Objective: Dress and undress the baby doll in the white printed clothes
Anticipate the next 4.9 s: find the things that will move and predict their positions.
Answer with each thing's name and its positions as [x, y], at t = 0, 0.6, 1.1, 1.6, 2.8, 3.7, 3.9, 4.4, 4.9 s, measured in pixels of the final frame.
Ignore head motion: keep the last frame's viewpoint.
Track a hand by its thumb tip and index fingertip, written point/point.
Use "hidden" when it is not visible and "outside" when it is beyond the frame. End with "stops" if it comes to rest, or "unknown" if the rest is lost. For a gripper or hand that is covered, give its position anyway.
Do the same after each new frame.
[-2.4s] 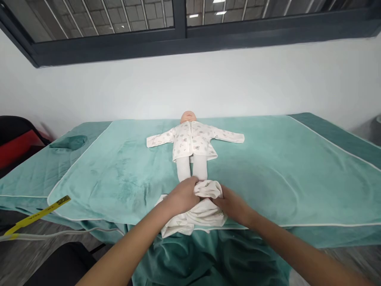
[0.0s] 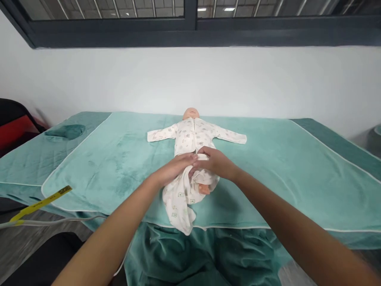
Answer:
white printed baby pants: [187, 189] [184, 180] [183, 179] [184, 178] [187, 183] [186, 179] [188, 177] [190, 177] [186, 174]
left hand: [201, 158]/[200, 165] [190, 166]/[187, 158] [189, 166]/[191, 166] [185, 154]/[184, 158] [182, 152]/[190, 154] [184, 159]/[186, 157] [186, 166]/[189, 160] [187, 170]/[190, 167] [182, 158]/[189, 159]
right hand: [191, 165]/[196, 161] [191, 156]/[200, 163] [195, 164]/[196, 160] [196, 171]/[190, 168] [184, 173]/[181, 167] [184, 165]/[185, 163] [185, 160]/[184, 159] [187, 162]/[186, 163] [184, 167]/[181, 166]

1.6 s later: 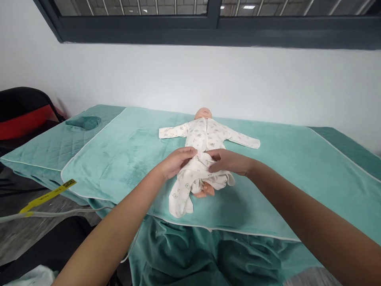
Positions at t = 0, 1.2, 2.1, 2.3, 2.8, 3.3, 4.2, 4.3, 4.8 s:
white printed baby pants: [196, 177] [199, 182] [197, 178] [199, 177] [202, 177] [198, 174] [200, 194] [202, 200] [202, 201]
left hand: [199, 153]/[197, 158] [196, 151]/[202, 153] [197, 158]/[199, 156] [199, 166]/[201, 160] [200, 170]/[202, 166] [196, 157]/[201, 158] [198, 186]/[194, 179] [199, 194]/[195, 187] [202, 199]/[195, 188]
right hand: [210, 172]/[203, 168] [198, 172]/[193, 165] [198, 164]/[198, 163] [198, 159]/[197, 158] [200, 161]/[198, 162] [197, 166]/[193, 165] [196, 178]/[204, 178] [199, 183]/[205, 182] [200, 186]/[205, 186]

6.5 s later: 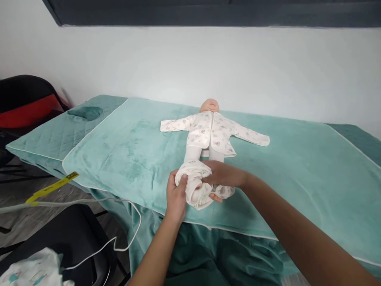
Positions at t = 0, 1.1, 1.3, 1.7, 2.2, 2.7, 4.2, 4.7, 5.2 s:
white printed baby pants: [199, 184] [203, 168] [203, 169] [204, 170] [204, 170] [203, 175] [204, 171] [205, 165] [204, 161]
left hand: [185, 174]/[184, 174] [193, 149]/[191, 144] [196, 152]/[198, 143] [192, 137]/[192, 141] [181, 146]/[181, 146] [188, 162]/[191, 159] [192, 149]/[190, 150] [193, 132]/[191, 133] [198, 126]/[196, 129]
right hand: [200, 186]/[194, 179] [218, 148]/[219, 149] [216, 150]/[219, 146] [233, 140]/[234, 145] [242, 157]/[242, 159] [217, 172]/[221, 171] [217, 153]/[221, 157] [218, 129]/[221, 133] [218, 127]/[220, 132]

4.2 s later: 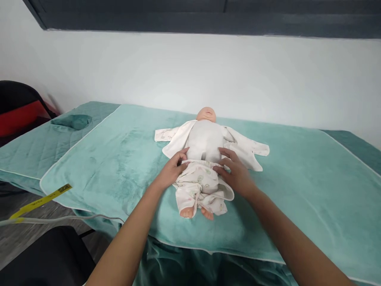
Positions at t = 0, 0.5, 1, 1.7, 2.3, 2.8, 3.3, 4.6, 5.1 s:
white printed baby pants: [202, 187] [203, 178] [202, 174] [204, 172] [205, 170] [202, 166] [199, 166] [204, 168] [209, 170]
left hand: [189, 164]/[186, 164] [189, 142]/[187, 143] [194, 137]/[192, 140] [188, 139]/[188, 139] [194, 156]/[194, 148] [196, 154]/[194, 146] [193, 147]/[191, 145] [193, 143]/[196, 147] [190, 142]/[198, 149]
right hand: [215, 168]/[220, 171] [216, 140]/[219, 144] [215, 138]/[217, 143] [222, 137]/[223, 139] [224, 157]/[225, 153] [223, 153]/[224, 151] [224, 151]/[222, 150] [224, 148]/[229, 151] [224, 146]/[227, 142]

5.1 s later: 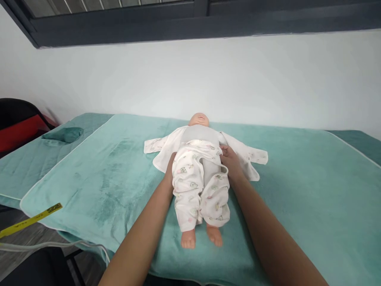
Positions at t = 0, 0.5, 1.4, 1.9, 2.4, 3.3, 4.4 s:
left hand: [180, 153]/[189, 159] [182, 158]/[181, 156] [186, 147]/[186, 149] [181, 136]/[182, 140] [186, 137]/[184, 141] [177, 142]/[181, 139] [186, 154]/[188, 151]
right hand: [215, 156]/[219, 151] [218, 152]/[217, 149] [208, 153]/[214, 153] [207, 133]/[211, 136] [205, 136]/[208, 138] [213, 137]/[212, 137] [213, 147]/[210, 147]

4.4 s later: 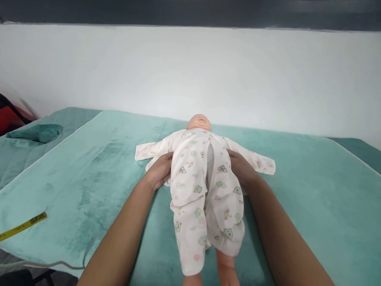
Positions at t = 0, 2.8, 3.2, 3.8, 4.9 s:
left hand: [186, 164]/[188, 159] [188, 152]/[189, 150] unknown
right hand: [217, 156]/[213, 155] [219, 157]/[214, 156] [224, 144]/[222, 142] [208, 140]/[209, 139] [194, 133]/[200, 136]

